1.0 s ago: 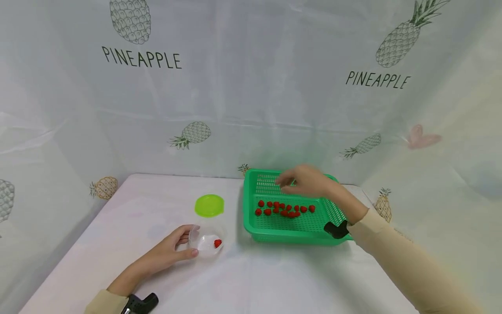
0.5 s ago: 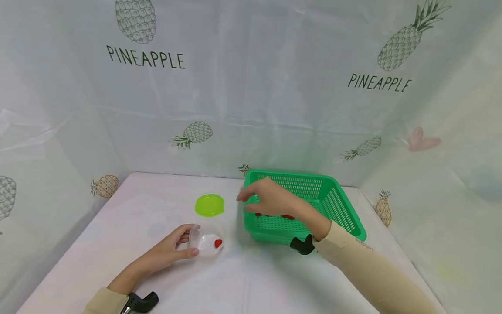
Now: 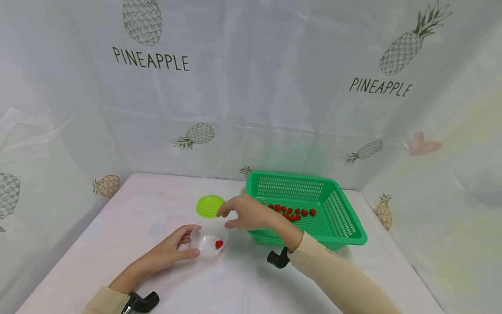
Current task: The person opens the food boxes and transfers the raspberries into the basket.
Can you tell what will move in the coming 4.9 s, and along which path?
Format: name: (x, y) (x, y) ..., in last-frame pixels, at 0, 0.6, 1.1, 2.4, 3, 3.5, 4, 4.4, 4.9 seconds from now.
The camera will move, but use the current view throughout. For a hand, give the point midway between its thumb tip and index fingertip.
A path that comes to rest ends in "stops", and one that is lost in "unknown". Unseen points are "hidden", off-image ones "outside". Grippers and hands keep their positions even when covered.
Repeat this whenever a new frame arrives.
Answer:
small red raspberry: (219, 244) (219, 244) (219, 244) hidden (213, 232) (235, 210) (279, 203) (300, 204) hidden
right hand: (221, 225) (213, 238) (213, 243) (214, 247) (210, 233) (234, 213) (280, 204) (301, 206) (308, 212)

